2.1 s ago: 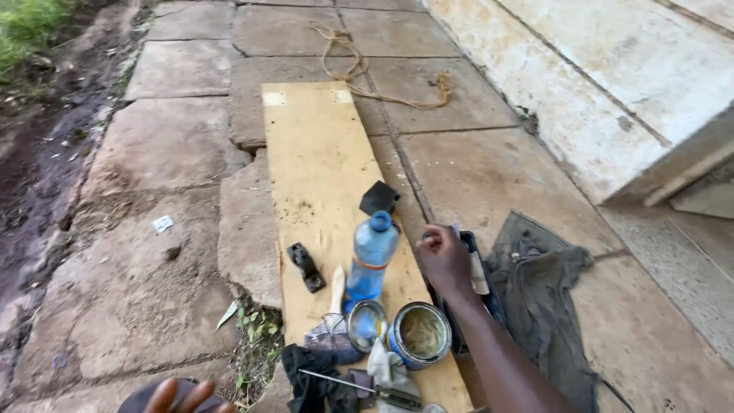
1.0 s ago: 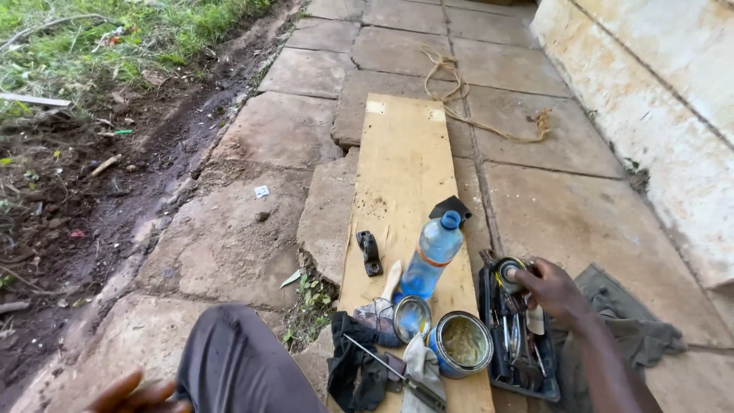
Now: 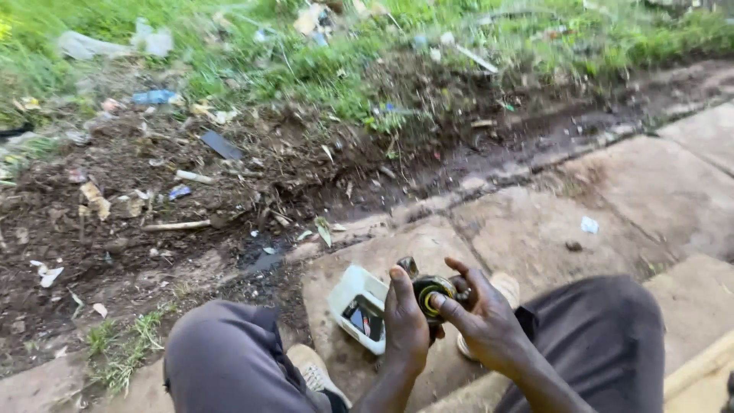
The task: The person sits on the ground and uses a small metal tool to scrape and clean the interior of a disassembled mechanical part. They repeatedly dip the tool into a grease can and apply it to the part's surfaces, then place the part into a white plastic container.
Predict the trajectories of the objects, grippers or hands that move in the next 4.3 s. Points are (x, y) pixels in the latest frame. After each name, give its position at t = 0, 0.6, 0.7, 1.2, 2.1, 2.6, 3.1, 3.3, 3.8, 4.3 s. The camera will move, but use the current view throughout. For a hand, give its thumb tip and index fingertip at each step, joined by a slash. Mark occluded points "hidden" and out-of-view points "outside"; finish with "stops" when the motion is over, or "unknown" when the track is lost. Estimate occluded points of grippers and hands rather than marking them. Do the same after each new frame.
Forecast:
left hand: (390, 268)/(430, 286) (396, 271)/(425, 276) (398, 273)/(426, 279) (405, 267)/(435, 273) (417, 268)/(432, 271) (412, 269)/(434, 271) (410, 266)/(438, 273) (414, 266)/(435, 268) (416, 267)/(424, 263) (416, 267)/(428, 267)
right hand: (438, 300)/(444, 259) (441, 301)/(463, 255) (446, 300)/(456, 256) (463, 293)/(489, 241) (467, 297)/(489, 248) (458, 302)/(489, 248) (469, 299)/(492, 246) stops

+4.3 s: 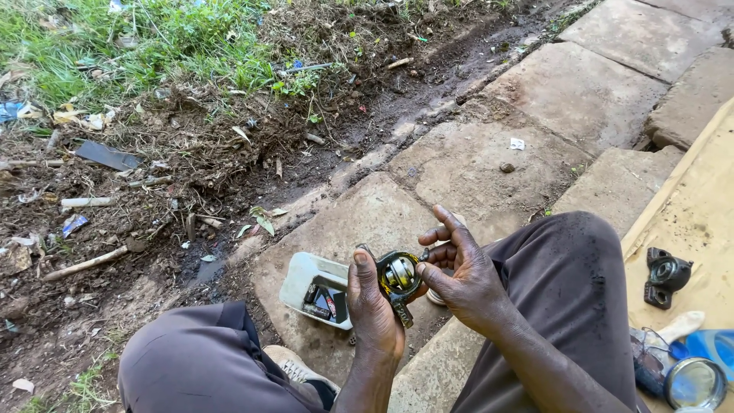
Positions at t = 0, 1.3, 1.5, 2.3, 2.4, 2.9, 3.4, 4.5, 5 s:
greasy pillow block bearing: (398, 278) (386, 280) (382, 278) (392, 287) (393, 284) (393, 284) (392, 282) hidden hidden
left hand: (359, 257)/(375, 248) (354, 259)/(393, 241) (351, 277)/(385, 232) (369, 283)/(392, 236) (374, 279)/(395, 240) (363, 262)/(391, 261) (354, 264)/(390, 258) unknown
right hand: (423, 271)/(436, 209) (435, 265)/(448, 206) (439, 266)/(452, 210) (405, 299)/(409, 233) (408, 296)/(416, 232) (410, 292)/(419, 224) (411, 295)/(421, 226) unknown

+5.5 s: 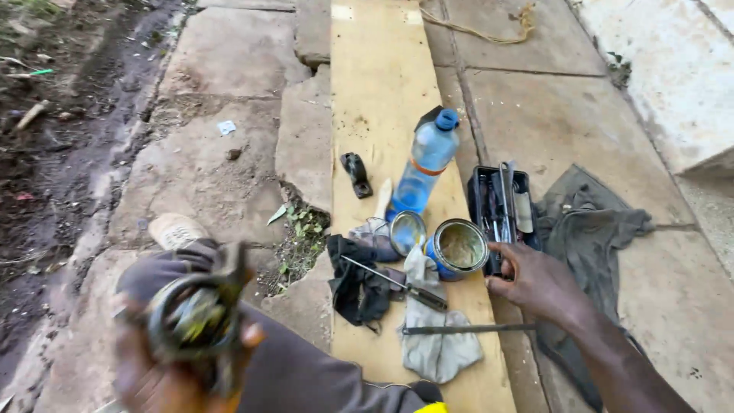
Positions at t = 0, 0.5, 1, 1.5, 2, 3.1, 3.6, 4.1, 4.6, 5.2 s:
greasy pillow block bearing: (197, 318) (357, 248) (351, 254) (335, 258) (332, 261) (326, 263) (331, 269) (331, 272) (327, 269) (337, 270)
left hand: (159, 292)/(185, 255) (318, 219)/(359, 221) (316, 225)/(354, 230) (295, 232)/(335, 237) (292, 240)/(328, 241) (278, 243)/(330, 244) (281, 239)/(340, 240) (304, 244)/(332, 242) (282, 241)/(339, 247) (287, 241)/(349, 247)
right hand: (490, 283)/(489, 246) (442, 272)/(459, 239) (442, 275)/(463, 250) (431, 265)/(409, 231) (372, 276)/(344, 252) (381, 271)/(350, 256) (382, 264)/(357, 239) (377, 272)/(346, 235) (389, 269)/(364, 242) (437, 265)/(457, 236)

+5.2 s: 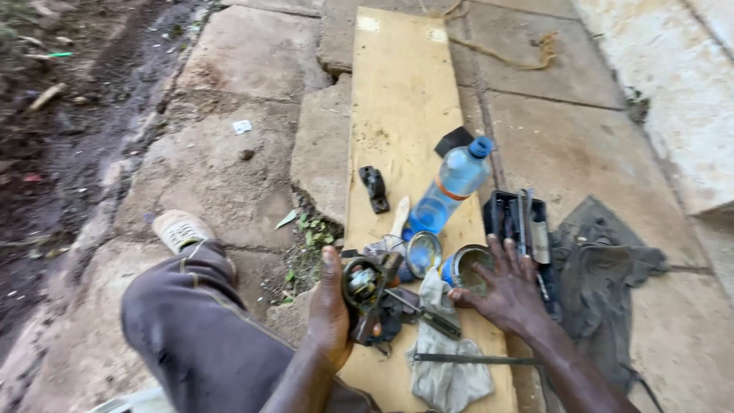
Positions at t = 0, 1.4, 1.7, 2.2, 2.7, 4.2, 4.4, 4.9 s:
greasy pillow block bearing: (366, 287) (364, 286) (365, 290) (372, 293) (362, 290) (355, 292) (353, 290) (351, 284)
left hand: (323, 253)/(377, 265) (316, 256)/(376, 268) (322, 258)/(375, 273) (332, 258)/(380, 271) (322, 258)/(369, 268) (310, 259)/(364, 269) (309, 260)/(356, 264) (318, 267)/(339, 271)
right hand: (453, 292)/(472, 266) (499, 307)/(487, 269) (489, 318)/(480, 277) (491, 306)/(475, 283) (506, 275)/(485, 257) (390, 313)/(398, 267) (373, 308)/(394, 256) (357, 297)/(391, 240)

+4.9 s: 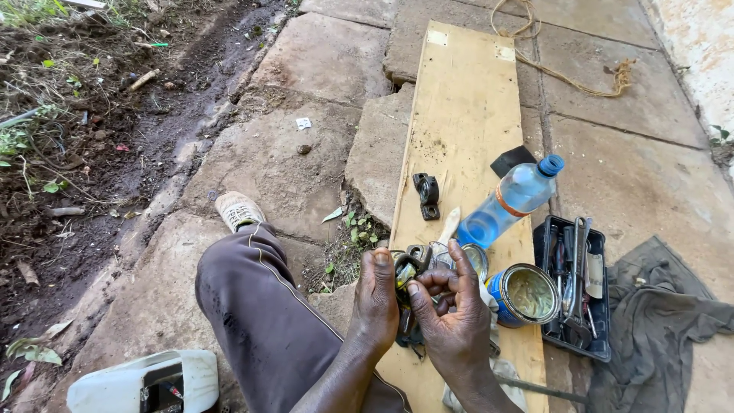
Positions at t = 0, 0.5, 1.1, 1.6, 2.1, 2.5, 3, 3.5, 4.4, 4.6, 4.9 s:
left hand: (380, 259)/(394, 268) (374, 258)/(395, 266) (376, 259)/(400, 269) (381, 256)/(398, 270) (378, 255)/(396, 254) (367, 255)/(409, 270) (383, 258)/(401, 271) (388, 259)/(400, 280) stops
right hand: (412, 295)/(452, 244) (412, 292)/(458, 238) (409, 297)/(434, 242) (416, 296)/(399, 234) (421, 288)/(421, 230) (427, 283)/(458, 233) (419, 292)/(461, 235) (421, 282)/(462, 227) (423, 285)/(447, 227) (425, 286)/(467, 218) (419, 291)/(471, 235)

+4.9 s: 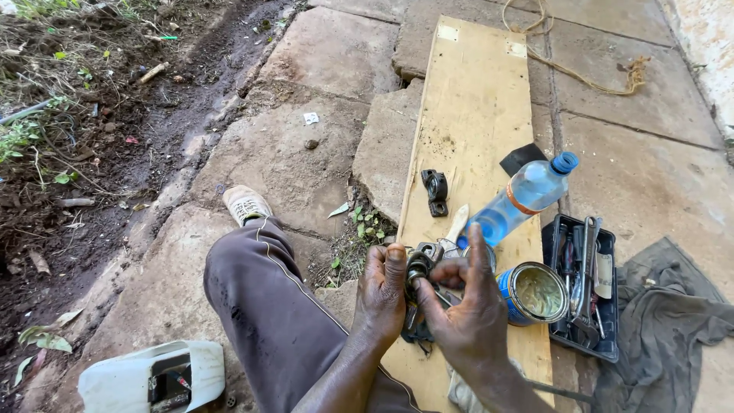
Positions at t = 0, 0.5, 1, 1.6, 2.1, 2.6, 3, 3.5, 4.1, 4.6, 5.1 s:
left hand: (397, 255)/(402, 266) (402, 256)/(406, 267) (397, 254)/(403, 272) (410, 257)/(402, 275) (395, 251)/(407, 278) (388, 251)/(408, 269) (394, 254)/(405, 257) (394, 256)/(399, 238) (385, 259)/(386, 225) (396, 263)/(398, 227) (398, 260)/(418, 264)
right hand: (423, 287)/(475, 231) (433, 283)/(472, 225) (432, 287)/(470, 230) (428, 289)/(466, 226) (422, 297)/(445, 232) (435, 309)/(456, 242) (432, 318)/(441, 244) (425, 325)/(445, 247) (441, 300)/(452, 246) (493, 275)/(458, 241) (446, 302)/(457, 255)

